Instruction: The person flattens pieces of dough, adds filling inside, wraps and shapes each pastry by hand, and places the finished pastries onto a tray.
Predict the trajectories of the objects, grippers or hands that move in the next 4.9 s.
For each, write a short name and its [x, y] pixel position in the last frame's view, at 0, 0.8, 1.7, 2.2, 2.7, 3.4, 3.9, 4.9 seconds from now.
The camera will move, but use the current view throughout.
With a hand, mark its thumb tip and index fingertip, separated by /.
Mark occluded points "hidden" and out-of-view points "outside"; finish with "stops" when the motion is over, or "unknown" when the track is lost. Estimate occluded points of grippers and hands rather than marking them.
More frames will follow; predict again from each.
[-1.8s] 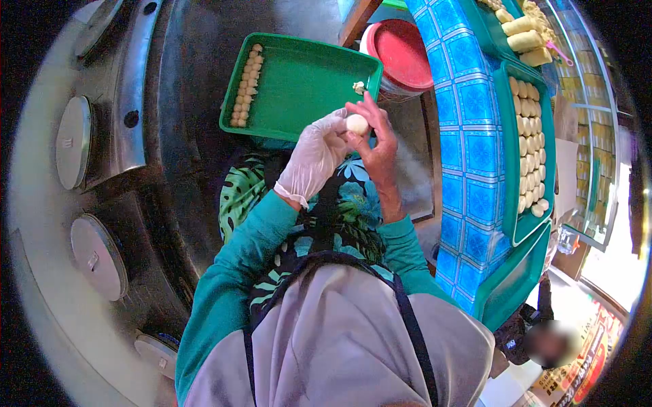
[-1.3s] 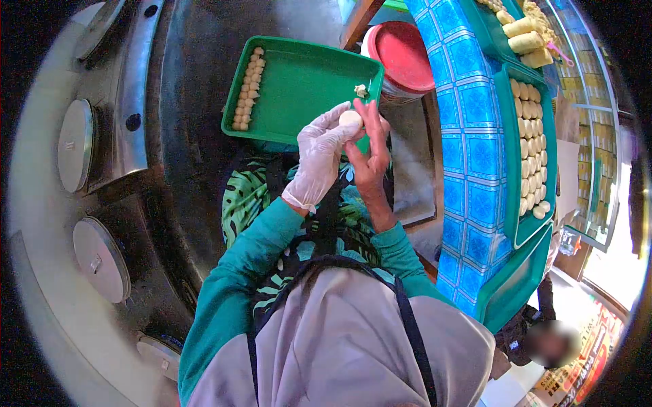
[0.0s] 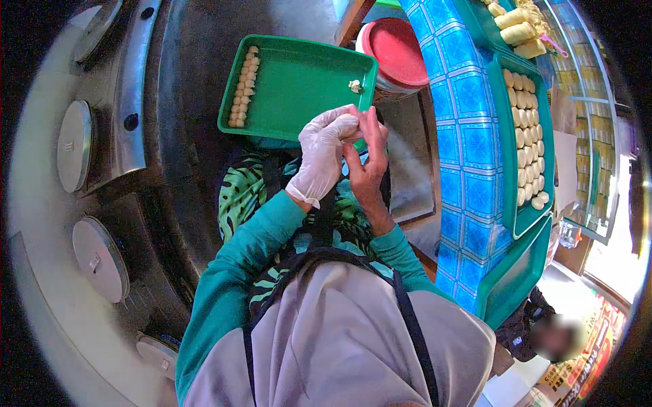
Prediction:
round pale pastry: [352, 128] [353, 129] [360, 127] [365, 134] [362, 137] [549, 215] [530, 203] [531, 202]
left hand: [351, 118]/[354, 111] [337, 110]/[357, 111] [344, 112]/[360, 110] [356, 123]/[368, 116] [353, 125]/[364, 115] [182, 131]/[214, 103] unknown
right hand: [349, 145]/[372, 109] [349, 137]/[374, 102] [355, 134]/[381, 106] [359, 143]/[390, 108] [369, 139]/[381, 121] [558, 220]/[561, 215] [537, 199]/[538, 201] [337, 100]/[338, 93]

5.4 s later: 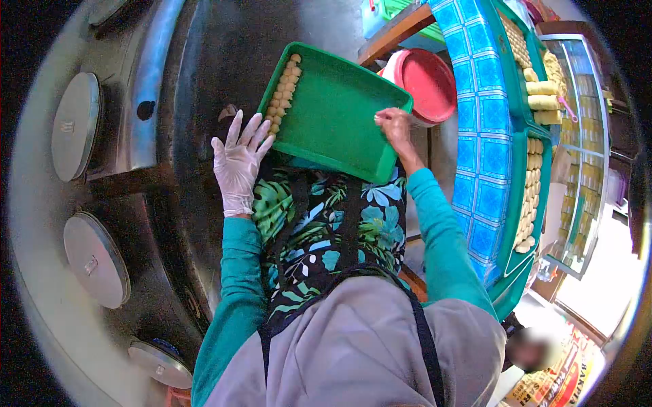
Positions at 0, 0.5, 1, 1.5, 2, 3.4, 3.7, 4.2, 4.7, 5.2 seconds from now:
dough piece / pastry wrapper: [379, 119] [339, 114] [337, 123] [346, 117] [343, 118] [333, 122] [336, 121] stops
left hand: [210, 139]/[243, 114] [253, 133]/[269, 121] [259, 134]/[277, 119] [258, 132]/[277, 118] [256, 131]/[277, 118] [260, 130]/[278, 120] [263, 131]/[281, 120] [318, 138]/[315, 116] [346, 152]/[344, 124] [345, 141]/[345, 115]
right hand: [381, 123]/[379, 117] [336, 115]/[340, 113] [341, 127]/[336, 122] [347, 117]/[350, 113] [342, 127]/[345, 118] [333, 88]/[326, 69] [345, 87]/[342, 66] [360, 119]/[350, 102] [364, 141]/[348, 123] [362, 129]/[346, 111]

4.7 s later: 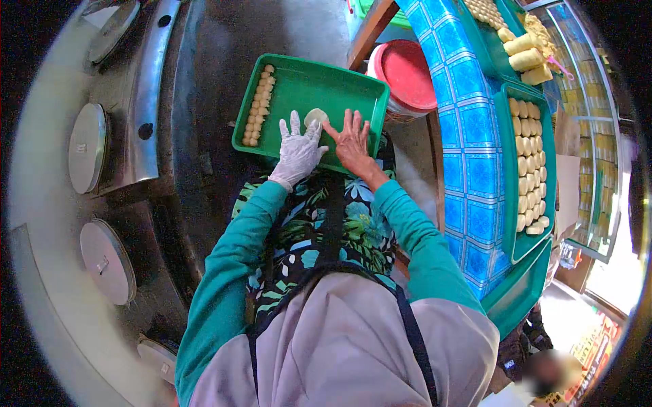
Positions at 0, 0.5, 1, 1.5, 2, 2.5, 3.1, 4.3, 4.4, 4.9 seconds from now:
left hand: [325, 149]/[318, 122] [322, 139]/[318, 114] [323, 135]/[315, 108] [324, 145]/[317, 116] [319, 136]/[316, 110] [313, 135]/[310, 108] [323, 145]/[318, 120] [307, 134]/[304, 113] [300, 133]/[294, 117] [305, 126]/[303, 125]
right hand: [343, 137]/[324, 121] [339, 125]/[320, 110] [332, 114]/[320, 102] [336, 131]/[319, 115] [338, 127]/[323, 112] [332, 119]/[315, 104] [340, 138]/[323, 123] [533, 19]/[534, 15] [541, 28]/[545, 28] [530, 48]/[536, 50]

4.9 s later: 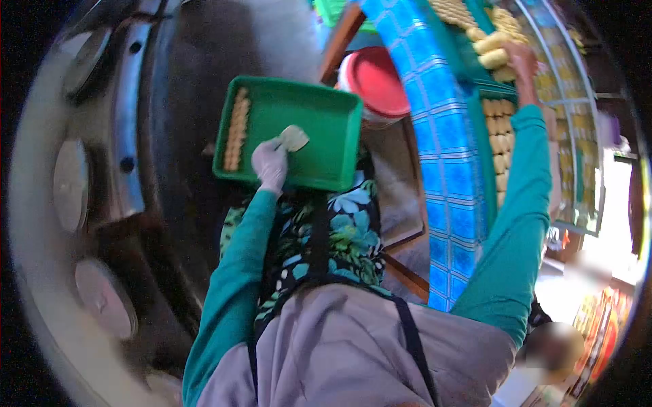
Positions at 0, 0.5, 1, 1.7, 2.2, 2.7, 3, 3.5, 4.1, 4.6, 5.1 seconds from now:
dough piece / pastry wrapper: [293, 137] [293, 137] [291, 137] [290, 135] [292, 137] [297, 143] [300, 144] [298, 149] [310, 168] [314, 175] [315, 171]
left hand: [283, 145]/[281, 144] [287, 141]/[280, 145] [284, 138]/[276, 138] [285, 133]/[280, 132] [281, 143]/[282, 139] [296, 134]/[298, 132] [297, 139]/[296, 129] [296, 145]/[299, 141] [312, 159]/[313, 150] [310, 163]/[319, 155] [313, 157]/[318, 154]
right hand: [501, 44]/[507, 45] outside [297, 137]/[301, 120] [293, 133]/[294, 131] [291, 135]/[293, 130] [299, 134]/[297, 131] [307, 134]/[304, 138] [305, 159]/[304, 148] [321, 156]/[318, 153] [326, 161]/[317, 162] [335, 160]/[315, 153]

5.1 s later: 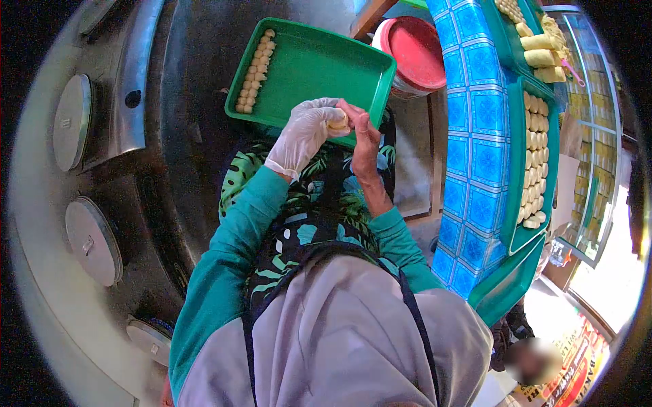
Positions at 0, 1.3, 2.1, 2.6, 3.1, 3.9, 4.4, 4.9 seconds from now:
dough piece / pastry wrapper: [338, 122] [340, 124] [351, 132] [349, 127] [354, 123] [352, 127] [350, 132] [351, 126]
left hand: [340, 107]/[345, 105] [340, 118]/[343, 111] [349, 119]/[356, 114] [349, 114]/[355, 110] [353, 111]/[361, 106] [353, 117]/[360, 110] [353, 122]/[358, 115] [345, 103]/[361, 103]
right hand: [363, 114]/[341, 104] [352, 124]/[353, 120] [359, 126]/[356, 120] [360, 129]/[357, 116] [365, 124]/[363, 112] [360, 126]/[359, 112] stops

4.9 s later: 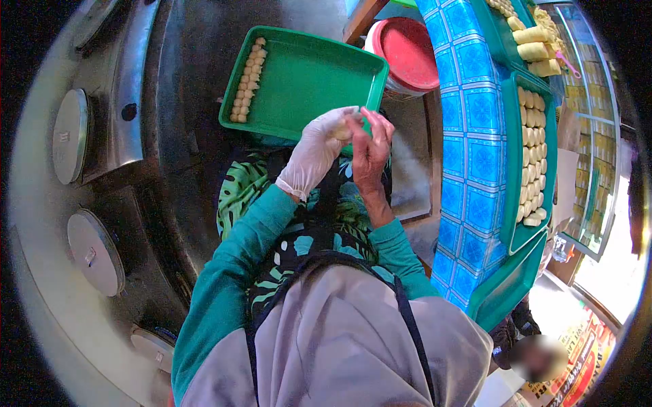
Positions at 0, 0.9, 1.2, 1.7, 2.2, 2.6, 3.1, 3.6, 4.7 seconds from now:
dough piece / pastry wrapper: [342, 131] [338, 118] [338, 118] [342, 122] [341, 116] [343, 125] [361, 133] [435, 193] [525, 227]
left hand: [335, 109]/[353, 108] [320, 107]/[338, 101] [323, 109]/[336, 99] [327, 108]/[346, 107] [324, 103]/[341, 99] [330, 111]/[342, 104] [356, 126]/[363, 126] [381, 139]/[388, 140] [213, 108]/[239, 99]
right hand: [352, 134]/[351, 118] [327, 132]/[353, 100] [335, 131]/[359, 103] [339, 131]/[361, 92] [337, 128]/[366, 101] [349, 128]/[351, 118] [363, 135]/[359, 124] [440, 199]/[438, 181] [532, 234]/[532, 222]

